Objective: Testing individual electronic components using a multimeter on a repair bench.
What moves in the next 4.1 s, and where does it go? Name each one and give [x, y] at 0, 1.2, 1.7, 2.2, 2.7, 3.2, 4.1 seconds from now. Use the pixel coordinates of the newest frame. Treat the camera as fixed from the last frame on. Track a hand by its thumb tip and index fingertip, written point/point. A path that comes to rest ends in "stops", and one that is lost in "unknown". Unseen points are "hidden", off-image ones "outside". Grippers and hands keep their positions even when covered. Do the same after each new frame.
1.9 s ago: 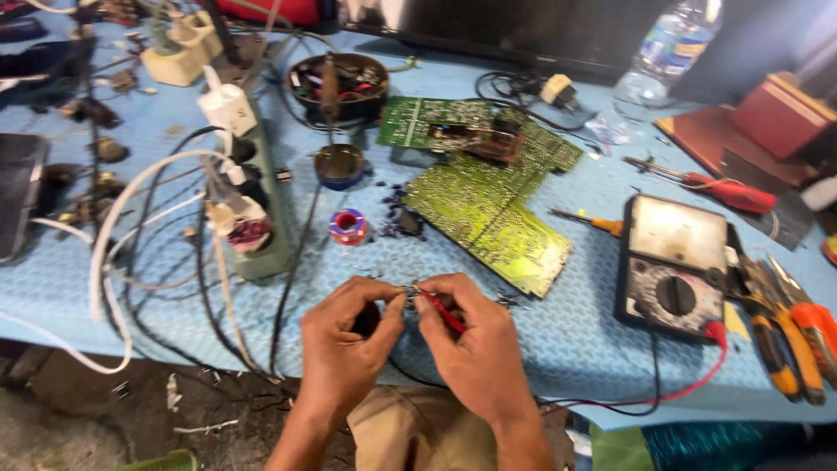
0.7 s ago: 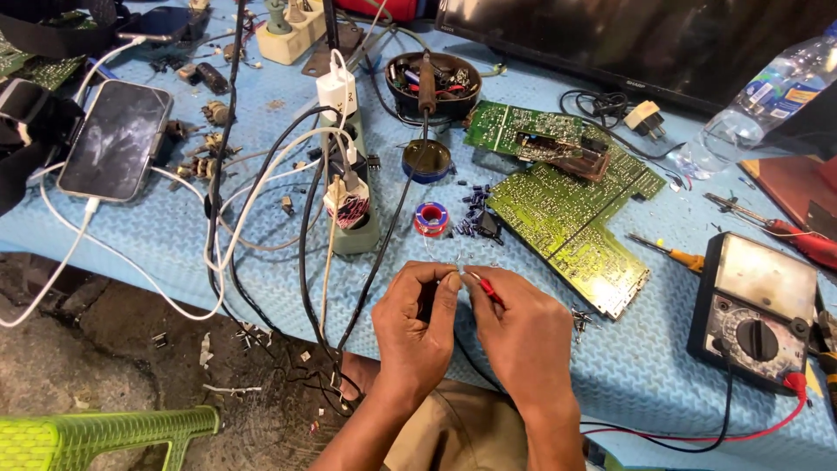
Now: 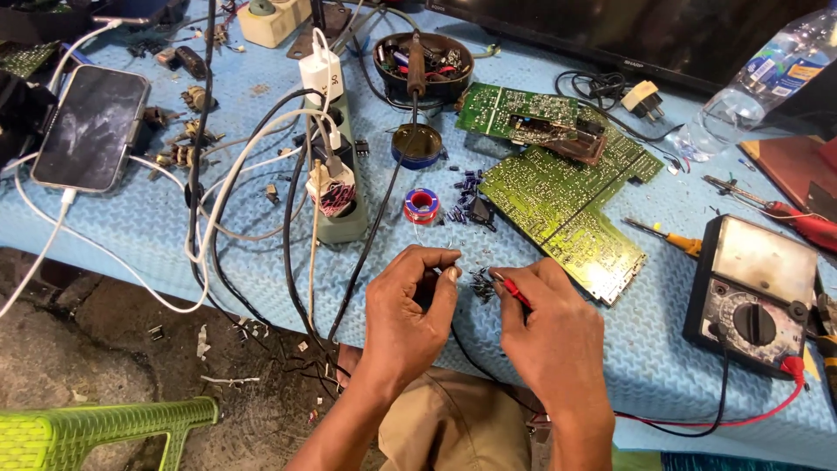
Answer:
red multimeter probe: [513, 289] [531, 304] [532, 303] [537, 306] [547, 317] stops
black multimeter probe: [425, 289] [448, 294] [452, 298] [451, 297] [449, 301] [454, 311] [452, 309]
small black diode: hidden [496, 281] [502, 282] [501, 283] [504, 284] [506, 296] [505, 295]
left hand: [451, 271]/[459, 261] [488, 285]/[490, 274] [494, 288]/[496, 285] [491, 285]/[495, 283] [491, 293]/[496, 282] [498, 301]/[503, 294] [501, 301]/[502, 291]
right hand: [503, 288]/[492, 276] [506, 292]/[507, 291] [509, 290]/[511, 292] [505, 295]/[504, 287] [519, 305]/[527, 319] [514, 308]/[514, 310] [534, 322]/[537, 319]

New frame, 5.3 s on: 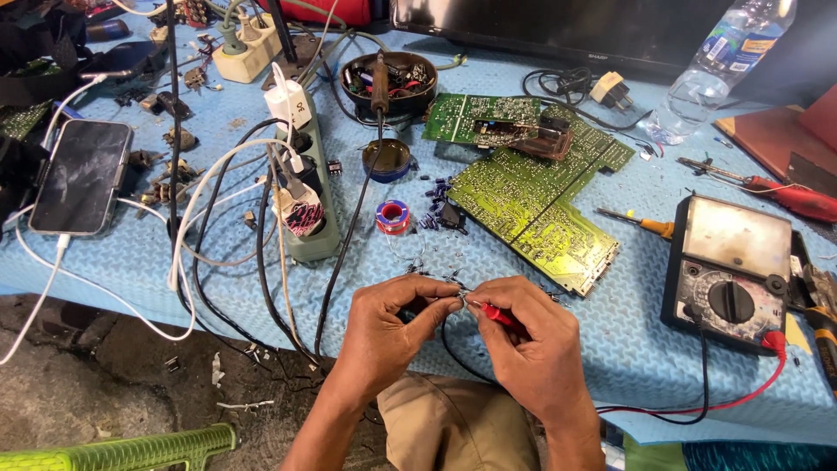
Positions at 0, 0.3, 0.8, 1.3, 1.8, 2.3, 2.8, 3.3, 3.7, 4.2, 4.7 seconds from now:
left hand: [458, 302]/[460, 293] [458, 303]/[459, 294] [458, 302]/[460, 299] [450, 300]/[452, 303] [445, 292]/[446, 295] [445, 293]/[448, 294] [439, 294]/[440, 296] [433, 298]/[435, 300] [418, 291]/[421, 289] [418, 290]/[420, 292] [433, 303]/[434, 305]
right hand: [477, 304]/[471, 303] [477, 303]/[473, 303] [478, 304]/[470, 302] [475, 305]/[472, 294] [479, 308]/[466, 276] [481, 307]/[465, 290] [483, 301]/[469, 288] [494, 303]/[475, 292] [504, 309]/[491, 293] [521, 316]/[507, 302] [497, 316]/[497, 308]

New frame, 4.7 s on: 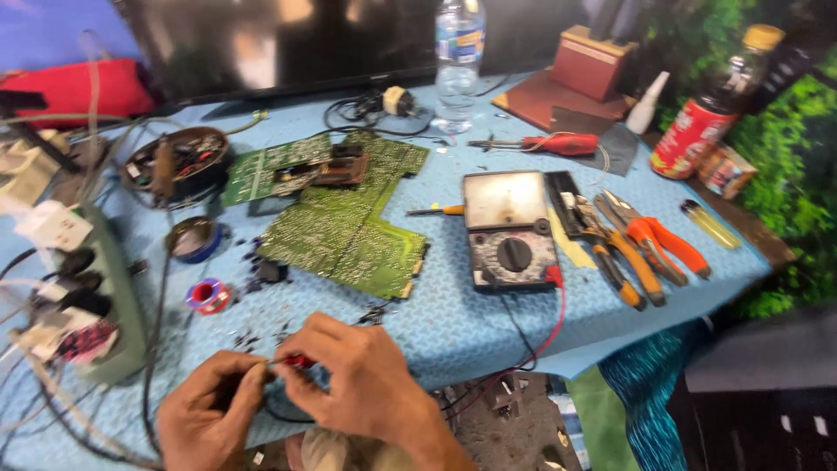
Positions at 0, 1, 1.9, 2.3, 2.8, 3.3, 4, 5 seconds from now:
red multimeter probe: [296, 360] hidden [299, 352] [295, 359] [251, 335] [282, 318] hidden [319, 327]
black multimeter probe: [228, 390] [205, 385] [225, 393] [224, 399] [189, 429] [184, 416] [191, 407] [219, 392]
small black diode: [271, 362] [245, 350] [265, 349] [261, 357] [220, 340] hidden hidden hidden
left hand: [262, 368]/[265, 369] [235, 355]/[245, 357] [257, 361]/[263, 363] [255, 368]/[261, 371] [216, 391]/[227, 378] [213, 382]/[224, 365] [221, 375]/[231, 358] [251, 366]/[256, 347]
right hand: [283, 366]/[282, 359] [302, 330]/[295, 317] [276, 348]/[261, 340] [265, 358]/[263, 355] [234, 339]/[233, 338] [267, 324]/[264, 324] [265, 326]/[265, 324] [290, 337]/[279, 335]

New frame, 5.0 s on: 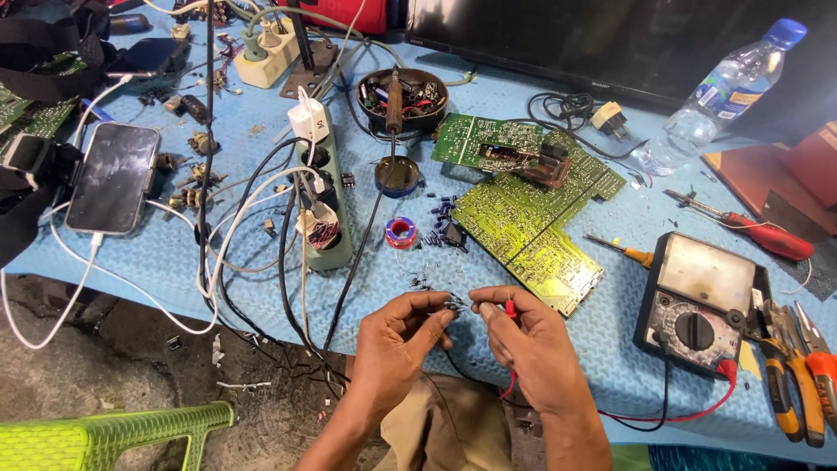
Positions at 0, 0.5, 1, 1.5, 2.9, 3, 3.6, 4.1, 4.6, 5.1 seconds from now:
red multimeter probe: [510, 311] [507, 319] [501, 320] [494, 332] [496, 333] hidden hidden hidden hidden hidden
small black diode: [469, 306] [461, 313] [458, 311] [453, 306] [453, 313] stops
left hand: [448, 316]/[450, 301] [454, 326]/[456, 313] [454, 326]/[456, 317] [448, 319]/[450, 322] stops
right hand: [485, 308]/[469, 300] [476, 315]/[469, 309] [468, 314]/[463, 312] [492, 314]/[458, 304] [475, 323]/[456, 311] [475, 324]/[457, 310] [475, 325]/[461, 315] [476, 323]/[462, 316] [474, 328]/[461, 319] [475, 330]/[459, 321]

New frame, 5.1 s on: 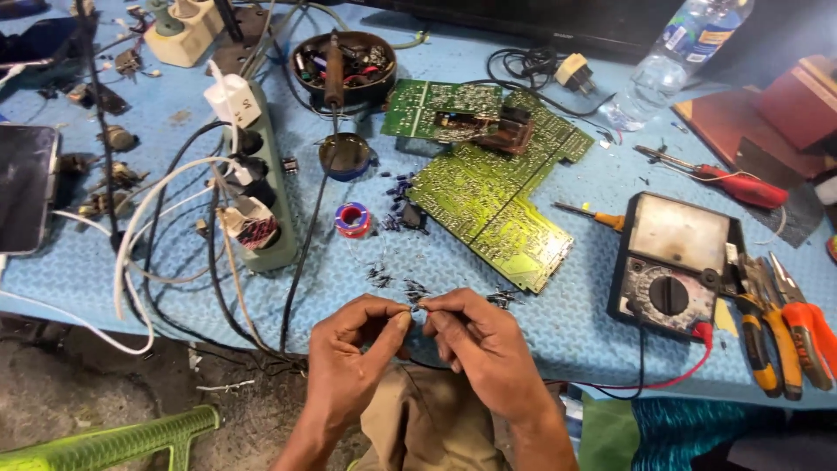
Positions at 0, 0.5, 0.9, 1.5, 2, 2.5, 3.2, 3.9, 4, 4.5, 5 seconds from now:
red multimeter probe: hidden [465, 324] [462, 321] [450, 327] [656, 366] [745, 376] [480, 310] [445, 290] [445, 292] [457, 312] [450, 317]
left hand: [405, 318]/[408, 317] [404, 318]/[407, 318] [404, 321]/[407, 316] [403, 322]/[407, 317] [403, 315]/[408, 309] [405, 304]/[409, 299] [403, 304]/[407, 301] [403, 303]/[407, 301] [404, 303]/[408, 301] [407, 305]/[413, 297] [407, 304]/[410, 305]
right hand: [439, 319]/[422, 310] [439, 316]/[423, 306] [438, 315]/[424, 308] [423, 326]/[425, 314] [636, 335]/[641, 331] [734, 347]/[744, 344] [453, 297]/[449, 290] [425, 294]/[433, 291] [428, 292]/[433, 289] [427, 303]/[431, 296] [417, 305]/[419, 302]

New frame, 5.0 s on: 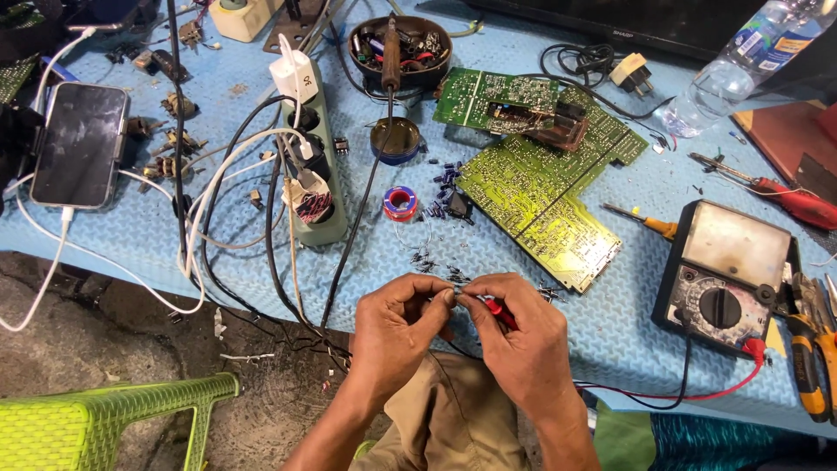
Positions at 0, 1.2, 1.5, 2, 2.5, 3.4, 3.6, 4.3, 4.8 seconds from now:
red multimeter probe: [500, 311] [497, 328] [499, 331] [487, 309] [500, 306] hidden hidden [508, 289] [507, 297]
black multimeter probe: [415, 309] [420, 307] [417, 307] [411, 304] [400, 287] [378, 290] [385, 292] [419, 295] [421, 299]
small black diode: [458, 290] [460, 291] [458, 289] [451, 284] [423, 266] hidden hidden hidden hidden
left hand: [453, 295]/[456, 296] [450, 296]/[453, 296] [446, 296]/[449, 295] [439, 291]/[441, 289] [420, 274]/[421, 277] [409, 274]/[406, 266] [420, 274]/[421, 269] [452, 287]/[455, 274] [453, 288]/[459, 278]
right hand: [466, 297]/[468, 293] [471, 308]/[463, 298] [475, 307]/[466, 293] [462, 293]/[461, 283] [474, 296]/[473, 284] [459, 299]/[459, 300] [461, 300]/[464, 297] [480, 282]/[472, 272] [477, 289]/[472, 282]

